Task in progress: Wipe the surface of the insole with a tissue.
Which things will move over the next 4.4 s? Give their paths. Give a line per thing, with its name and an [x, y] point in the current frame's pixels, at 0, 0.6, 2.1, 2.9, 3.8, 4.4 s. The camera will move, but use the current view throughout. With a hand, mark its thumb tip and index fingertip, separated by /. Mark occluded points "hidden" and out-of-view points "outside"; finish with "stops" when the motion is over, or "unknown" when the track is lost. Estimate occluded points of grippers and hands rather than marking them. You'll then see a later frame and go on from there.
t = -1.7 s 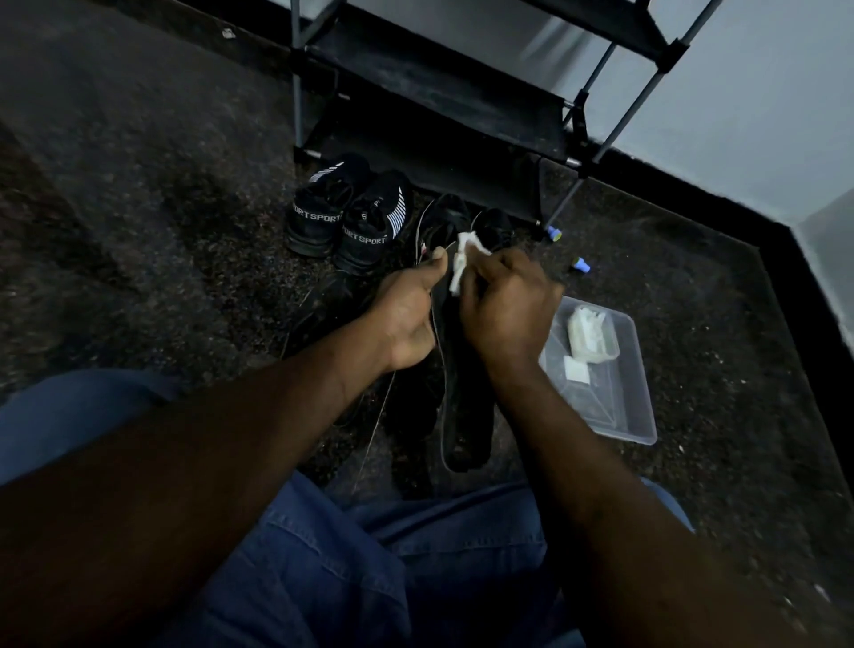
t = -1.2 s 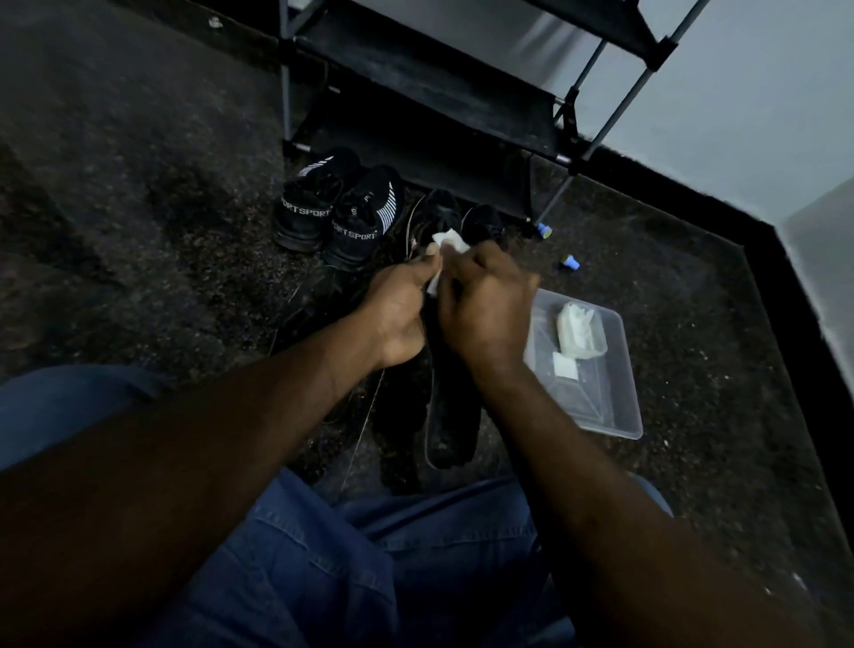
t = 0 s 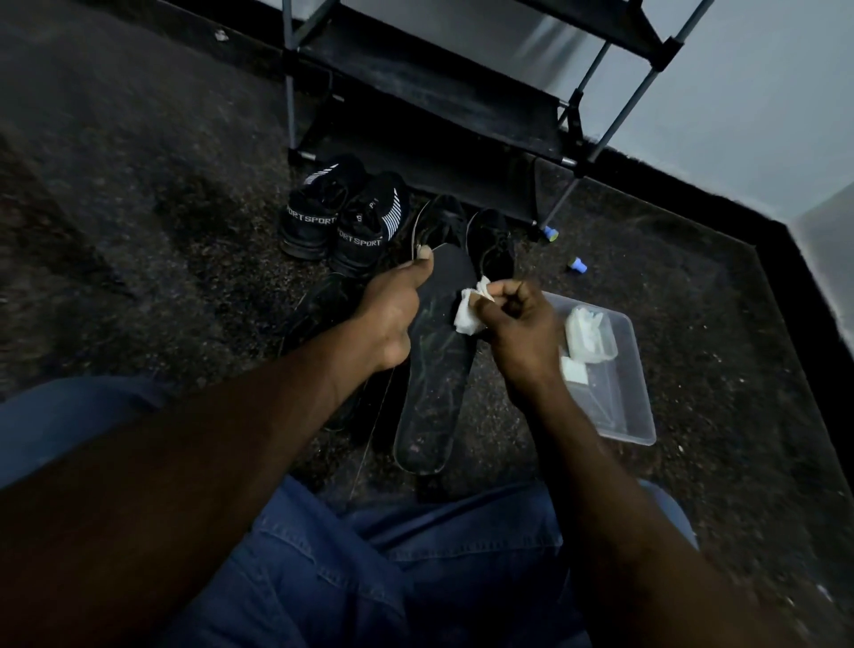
black insole: [435, 355] [448, 340] [440, 372] [437, 379] [436, 355] [439, 373]
crumpled white tissue: [471, 309] [509, 289] [448, 274] [458, 271] [495, 289] [487, 302]
left hand: [431, 249]/[447, 262] [447, 246]/[488, 278] [430, 247]/[481, 310] [442, 253]/[492, 299] [438, 241]/[497, 282] [450, 252]/[491, 285]
right hand: [475, 298]/[483, 291] [519, 283]/[524, 276] [443, 288]/[434, 282] [458, 281]/[452, 270] [502, 283]/[507, 274] [500, 317]/[496, 293]

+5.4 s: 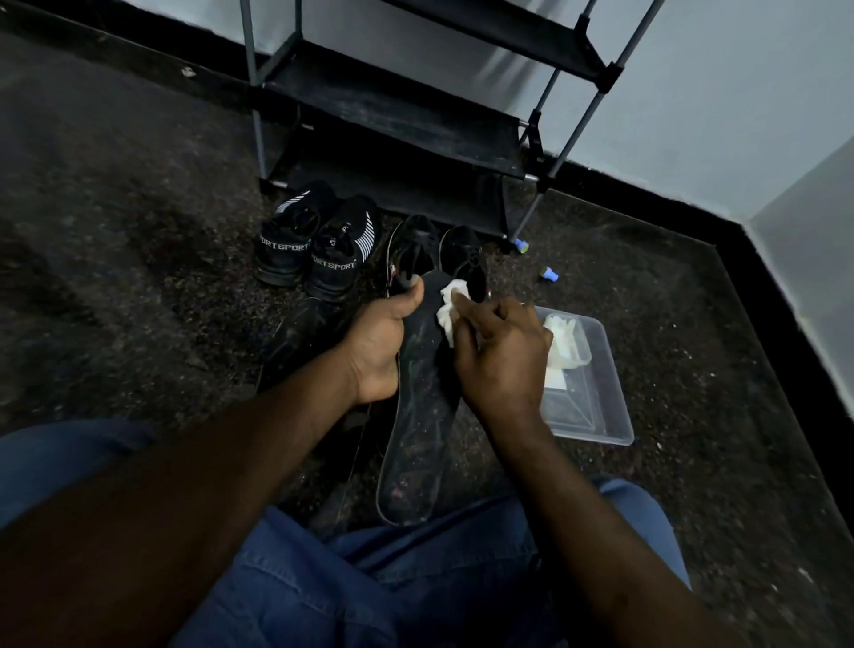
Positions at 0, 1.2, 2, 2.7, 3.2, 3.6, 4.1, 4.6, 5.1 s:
black insole: [423, 395] [428, 370] [442, 360] [438, 360] [465, 378] [436, 386] [437, 378] [428, 345] [418, 339]
crumpled white tissue: [452, 305] [436, 309] [447, 299] [446, 297] [448, 292] [435, 294] [462, 293] [477, 291] [463, 302]
left hand: [425, 281]/[463, 305] [410, 286]/[439, 295] [414, 282]/[447, 295] [416, 278]/[448, 298] [436, 293]/[451, 293] [433, 283]/[443, 297] [418, 282]/[446, 295] [395, 263]/[424, 280] [394, 258]/[420, 281]
right hand: [463, 320]/[456, 296] [446, 309]/[442, 292] [458, 296]/[454, 297] [452, 301]/[452, 296] [460, 302]/[450, 282] [442, 303]/[438, 283] [473, 294]/[468, 281] [480, 286]/[477, 285] [467, 305]/[467, 293]

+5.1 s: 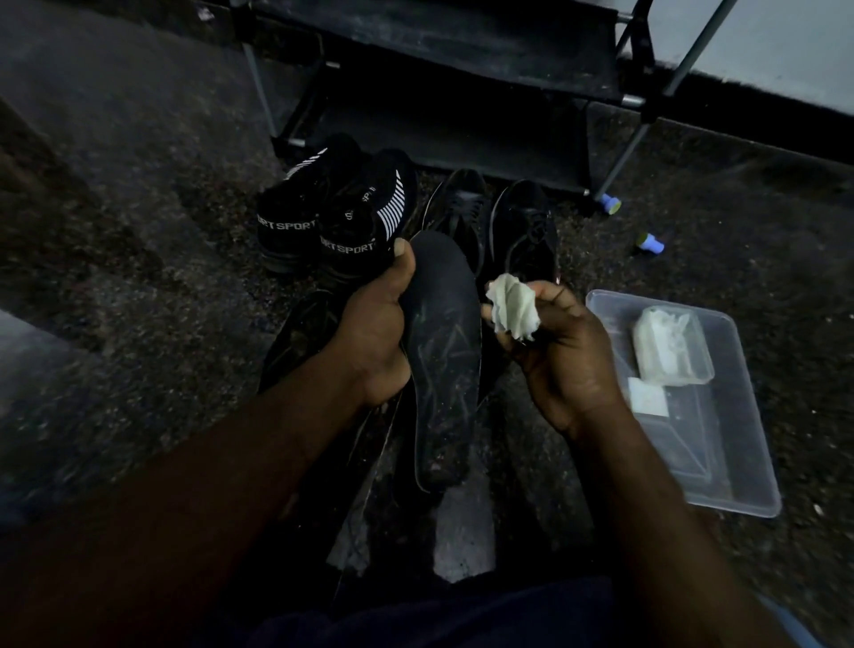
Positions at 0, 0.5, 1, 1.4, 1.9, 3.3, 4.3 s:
black insole: [444, 358] [444, 368] [467, 338] [470, 348] [474, 382] [480, 376] [479, 385]
crumpled white tissue: [512, 306] [502, 325] [522, 336] [540, 303] [498, 310] [474, 320] [500, 319]
left hand: [407, 243]/[452, 272] [426, 252]/[459, 283] [452, 277]/[480, 286] [455, 307]/[473, 299] [461, 355]/[497, 330] [455, 360]/[494, 320] [445, 364]/[487, 314]
right hand: [518, 309]/[518, 294] [510, 312]/[499, 298] [513, 300]/[514, 320] [552, 290]/[551, 268] [513, 312]/[508, 293] [489, 309]/[487, 311] [512, 308]/[510, 304]

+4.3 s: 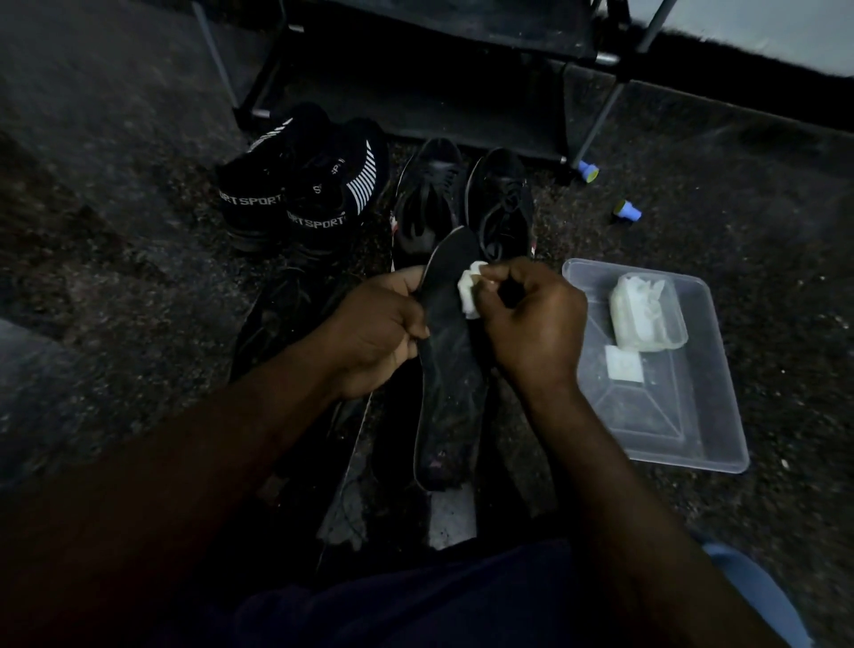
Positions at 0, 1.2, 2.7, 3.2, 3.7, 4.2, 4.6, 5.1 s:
black insole: [452, 357] [435, 375] [427, 311] [433, 331] [415, 321] [430, 330] [417, 325] [430, 334]
crumpled white tissue: [471, 289] [455, 279] [483, 282] [459, 268] [404, 292] [440, 274] [416, 284] [447, 275]
left hand: [417, 337]/[459, 285] [414, 339]/[455, 264] [417, 246]/[469, 279] [430, 262]/[479, 295] [394, 241]/[438, 288] [403, 243]/[461, 276] [396, 234]/[448, 279] [420, 237]/[470, 281]
right hand: [483, 277]/[481, 273] [467, 279]/[460, 262] [496, 271]/[497, 267] [477, 272]/[473, 248] [413, 302]/[402, 279] [444, 282]/[441, 263] [421, 295]/[412, 281] [453, 285]/[449, 268]

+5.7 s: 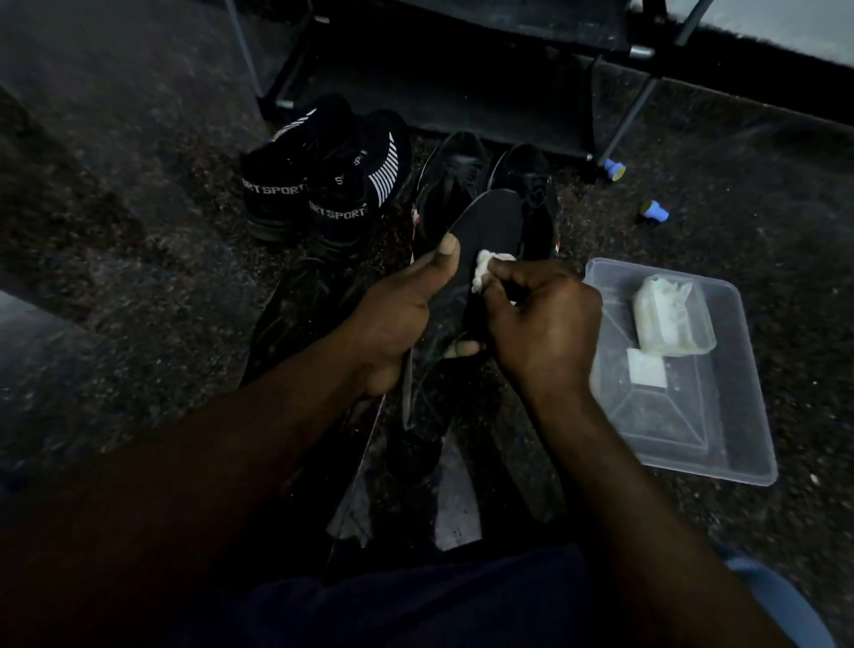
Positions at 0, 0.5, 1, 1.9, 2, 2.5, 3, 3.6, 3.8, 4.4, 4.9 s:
black insole: [455, 307] [447, 310] [442, 302] [438, 308] [436, 311] [434, 297] [438, 299] [442, 294] [441, 289] [461, 303] [472, 330]
crumpled white tissue: [488, 267] [466, 259] [462, 270] [444, 274] [442, 275] [432, 280] [443, 276] [529, 252] [500, 265] [489, 272] [476, 272]
left hand: [455, 242]/[478, 258] [448, 246]/[478, 268] [432, 245]/[468, 268] [432, 250]/[468, 279] [427, 252]/[467, 280] [423, 242]/[465, 283] [422, 245]/[466, 276] [420, 242]/[456, 263] [424, 238]/[462, 262] [449, 305]/[474, 268] [458, 334]/[487, 278]
right hand: [492, 273]/[488, 260] [462, 280]/[450, 260] [466, 281]/[460, 257] [451, 287]/[445, 266] [443, 286]/[439, 267] [434, 294]/[429, 278] [448, 286]/[443, 273] [536, 261]/[530, 248] [515, 269]/[506, 258] [496, 272]/[499, 252] [488, 269]/[487, 252]

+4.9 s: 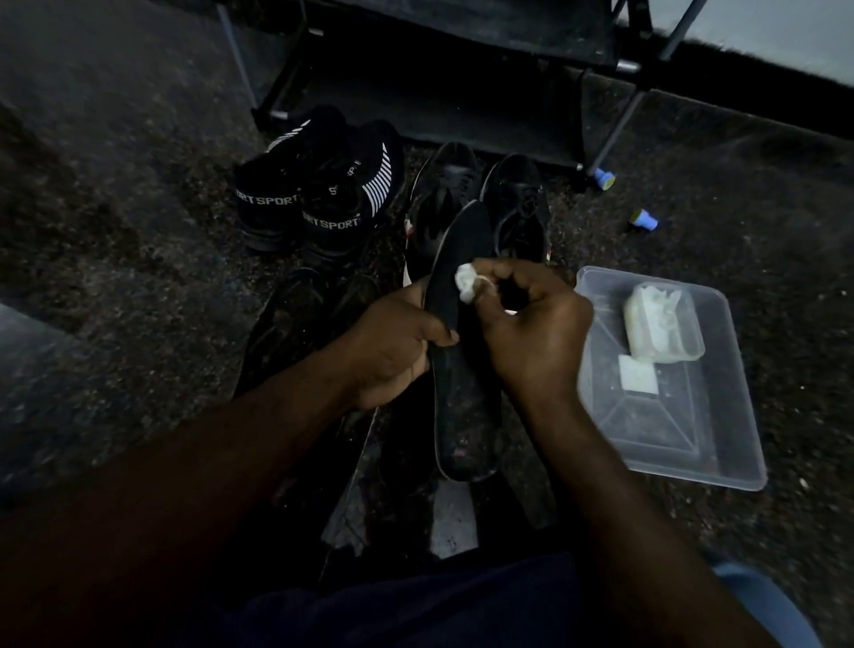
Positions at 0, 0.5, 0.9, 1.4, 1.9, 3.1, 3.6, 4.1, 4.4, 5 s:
black insole: [464, 339] [452, 338] [431, 299] [428, 285] [439, 264] [417, 274] [435, 290] [433, 290] [434, 281] [445, 304]
crumpled white tissue: [467, 282] [455, 294] [502, 294] [467, 332] [477, 313] [427, 302] [449, 294] [460, 285] [415, 311] [460, 294]
left hand: [450, 343]/[478, 288] [439, 343]/[469, 289] [424, 303]/[432, 258] [427, 280]/[433, 255] [427, 247]/[462, 273] [400, 249]/[457, 282] [430, 268]/[469, 302] [424, 255]/[471, 287] [403, 235]/[460, 292] [430, 253]/[469, 303]
right hand: [479, 280]/[478, 263] [460, 288]/[458, 279] [517, 284]/[509, 275] [454, 305]/[454, 313] [476, 284]/[468, 295] [440, 314]/[425, 294] [468, 297]/[457, 288] [473, 292]/[459, 273] [424, 312]/[410, 297] [464, 294]/[458, 284]

